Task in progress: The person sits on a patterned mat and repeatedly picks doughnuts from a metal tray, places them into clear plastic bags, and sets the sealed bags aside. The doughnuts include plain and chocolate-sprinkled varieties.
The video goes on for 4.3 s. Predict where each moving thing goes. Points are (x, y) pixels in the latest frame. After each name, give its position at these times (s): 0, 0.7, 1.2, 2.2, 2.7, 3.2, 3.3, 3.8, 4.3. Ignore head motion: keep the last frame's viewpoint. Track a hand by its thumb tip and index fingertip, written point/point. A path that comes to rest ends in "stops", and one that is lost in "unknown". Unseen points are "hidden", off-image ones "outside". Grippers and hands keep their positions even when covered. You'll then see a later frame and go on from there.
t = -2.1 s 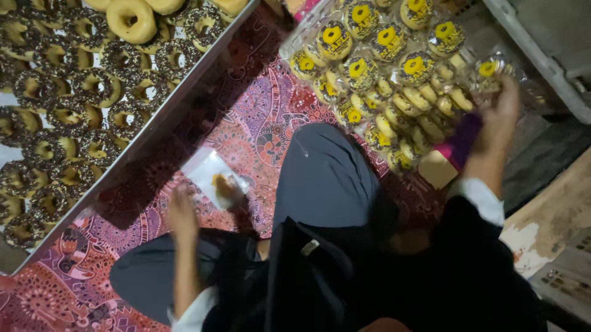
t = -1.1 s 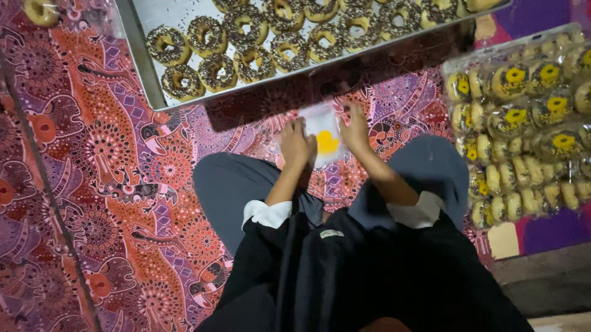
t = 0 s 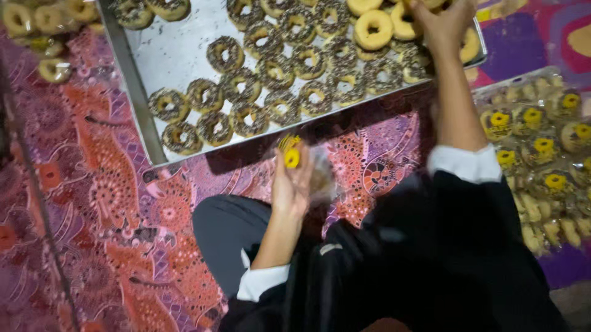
chocolate-sprinkled doughnut: (434, 4) (322, 217) (349, 326) (319, 318) (242, 250) (365, 158) (373, 154) stops
clear plastic bag with yellow logo: (295, 159) (315, 211) (349, 323) (318, 317) (243, 248) (364, 158) (371, 154) stops
clear plastic bag with yellow logo: hidden hidden (317, 195) (317, 195) (317, 195) (317, 195) (316, 198) (295, 191) (301, 189)
left hand: (275, 153)/(296, 145) (320, 184)/(324, 172) (339, 251)/(348, 242) (303, 277)/(332, 256) (249, 255)/(244, 252) (317, 204)/(301, 168) (316, 202)/(301, 165) (281, 179)/(285, 171) (284, 161)/(305, 151)
right hand: (410, 24)/outside (353, 223)/(395, 184) (361, 259)/(355, 247) (326, 279)/(324, 267) (276, 229)/(276, 229) (340, 164)/(340, 156) (317, 176)/(315, 168) (325, 202)/(313, 191) (403, 129)/(403, 117)

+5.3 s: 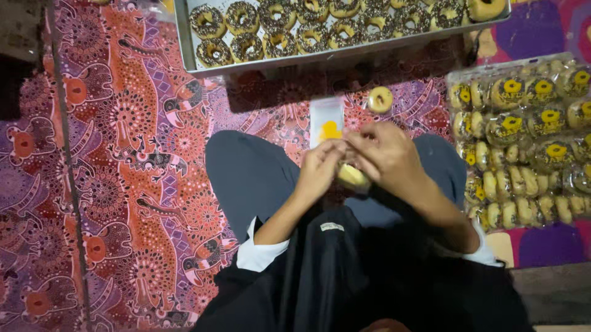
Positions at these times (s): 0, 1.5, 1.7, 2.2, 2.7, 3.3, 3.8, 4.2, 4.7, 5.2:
chocolate-sprinkled doughnut: (353, 176) (343, 199) (336, 194) (317, 182) (299, 163) (384, 98) stops
clear plastic bag with yellow logo: (351, 172) (339, 189) (334, 187) (316, 178) (297, 164) (382, 98) stops
chocolate-sprinkled doughnut: (486, 6) (486, 6) (486, 6) (486, 6) (486, 6) (486, 6) (486, 6) (480, 42) (352, 124) (352, 156)
clear plastic bag with yellow logo: (326, 123) (326, 123) (326, 123) (326, 123) (326, 123) (324, 136) (314, 107) (345, 81) (343, 105) (351, 150)
left hand: (343, 150)/(350, 144) (337, 174)/(339, 170) (336, 189)/(338, 180) (297, 159)/(304, 157) (290, 187)/(282, 173) (316, 149)/(304, 111) (297, 103)/(310, 100) (321, 74)/(343, 67) (351, 107)/(346, 91) (337, 133)/(342, 128)
right hand: (360, 153)/(354, 141) (345, 174)/(344, 163) (373, 136)/(376, 122) (323, 159)/(316, 159) (315, 157)/(315, 147) (310, 127)/(313, 124) (435, 50)/(427, 45) (485, 54)/(466, 43) (372, 133)/(369, 113) (367, 133)/(363, 123)

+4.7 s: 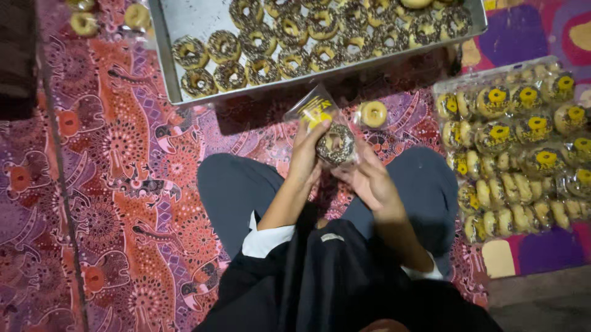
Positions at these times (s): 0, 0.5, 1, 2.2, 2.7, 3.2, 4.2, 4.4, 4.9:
chocolate-sprinkled doughnut: (335, 144) (335, 177) (332, 216) (366, 117) (374, 112) stops
clear plastic bag with yellow logo: (323, 127) (331, 172) (334, 209) (366, 117) (371, 114) stops
chocolate-sprinkled doughnut: hidden hidden hidden hidden hidden (402, 4) (320, 145) (317, 158) (338, 223)
clear plastic bag with yellow logo: hidden (313, 140) (313, 140) (313, 140) (318, 148) (294, 121) (317, 141) (317, 161) (344, 215)
left hand: (332, 129)/(327, 113) (319, 154)/(325, 149) (330, 206)/(332, 202) (311, 157)/(299, 125) (309, 160)/(295, 128) (282, 137)/(289, 134) (328, 146)/(330, 138) (323, 162)/(304, 147) (332, 201)/(335, 197)
right hand: (355, 152)/(352, 133) (347, 154)/(343, 145) (366, 202)/(361, 183) (356, 113)/(360, 106) (301, 141)/(305, 138) (336, 124)/(327, 114) (341, 164)/(354, 136) (335, 166)/(331, 161) (375, 172)/(376, 164)

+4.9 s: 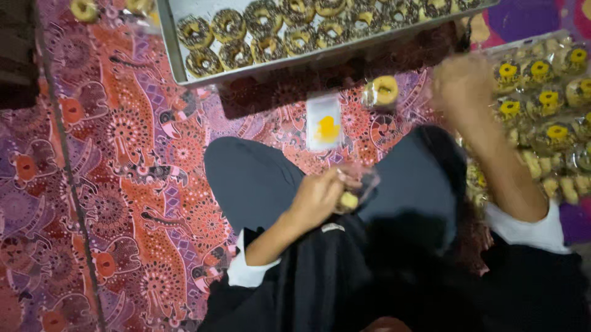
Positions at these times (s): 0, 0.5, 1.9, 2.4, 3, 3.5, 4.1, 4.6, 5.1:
chocolate-sprinkled doughnut: (346, 198) (354, 180) (392, 95) stops
clear plastic bag with yellow logo: (354, 189) (356, 178) (388, 98) stops
chocolate-sprinkled doughnut: hidden hidden hidden hidden outside (329, 129) (339, 163) (348, 211) (303, 162)
clear plastic bag with yellow logo: (324, 123) (324, 123) (324, 123) (329, 117) (307, 78) (322, 107) (336, 160) (359, 209) (307, 159)
left hand: (340, 177)/(343, 174) (355, 187)/(362, 181) (320, 144)/(310, 109) (314, 125)/(282, 103) (284, 78)/(303, 70) (322, 110)/(320, 94) (320, 141)/(321, 129) (346, 200)/(358, 193) (278, 160)/(281, 161)
right hand: (386, 148)/(387, 139) (368, 160)/(366, 146) (341, 107)/(340, 97) (316, 119)/(315, 120) (403, 9)/(403, 4) (346, 129)/(349, 102) (344, 135)/(342, 126) (377, 163)/(375, 155) (313, 147)/(309, 145)

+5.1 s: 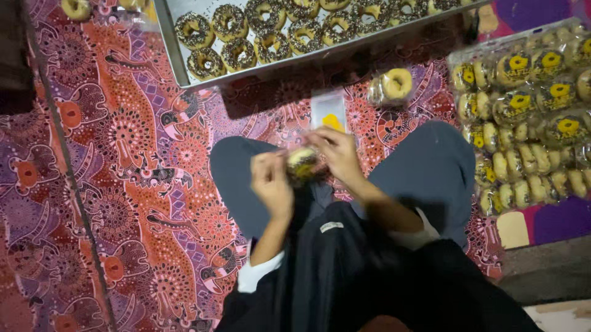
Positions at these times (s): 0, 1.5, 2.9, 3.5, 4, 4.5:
chocolate-sprinkled doughnut: hidden hidden hidden (371, 82) (395, 87) (395, 87)
clear plastic bag with yellow logo: hidden hidden hidden (373, 85) (395, 87) (395, 87)
chocolate-sprinkled doughnut: (397, 83) (371, 108) (467, 164) hidden hidden hidden
clear plastic bag with yellow logo: (393, 86) (370, 108) (463, 166) hidden hidden hidden
chocolate-sprinkled doughnut: (303, 163) (360, 123) (470, 177) (589, 192) hidden hidden
clear plastic bag with yellow logo: (304, 161) (359, 124) (465, 179) (586, 192) hidden hidden
clear plastic bag with yellow logo: (329, 113) (329, 113) (329, 113) (329, 113) (329, 113) (335, 131)
left hand: (277, 164)/(280, 164) (359, 119)/(356, 111) (441, 150)/(446, 152) (382, 101)/(376, 79) (315, 115)/(308, 98) (330, 142)/(317, 108)
right hand: (312, 148)/(308, 146) (397, 123)/(399, 107) (479, 181)/(469, 152) outside (498, 116)/(506, 107) (322, 117)/(325, 113)

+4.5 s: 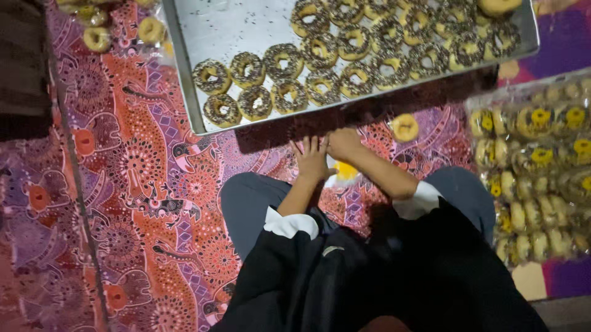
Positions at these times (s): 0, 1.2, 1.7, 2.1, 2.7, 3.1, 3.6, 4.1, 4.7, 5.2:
chocolate-sprinkled doughnut: (283, 63) (283, 63) (305, 51) (318, 170) (351, 215) (346, 203) (349, 201) (361, 263) (281, 186) (404, 125)
clear plastic bag with yellow logo: (343, 169) (288, 181) (252, 166) (278, 198) (297, 266) (329, 274) (351, 259) (372, 307) (283, 204) (408, 129)
left hand: (336, 173)/(325, 137) (285, 166)/(296, 157) (251, 152)/(270, 137) (282, 161)/(297, 147) (329, 197)/(304, 165) (327, 184)/(332, 170) (349, 198)/(335, 173) (361, 248)/(367, 242) (273, 218)/(270, 216) (343, 187)/(332, 165)
right hand: (329, 145)/(332, 141) (323, 204)/(311, 174) (315, 71)/(301, 8) (339, 193)/(368, 146) (366, 223)/(415, 182) (351, 216)/(408, 195) (359, 193)/(356, 184) (387, 232)/(376, 213) (303, 201)/(302, 198) (407, 128)/(414, 118)

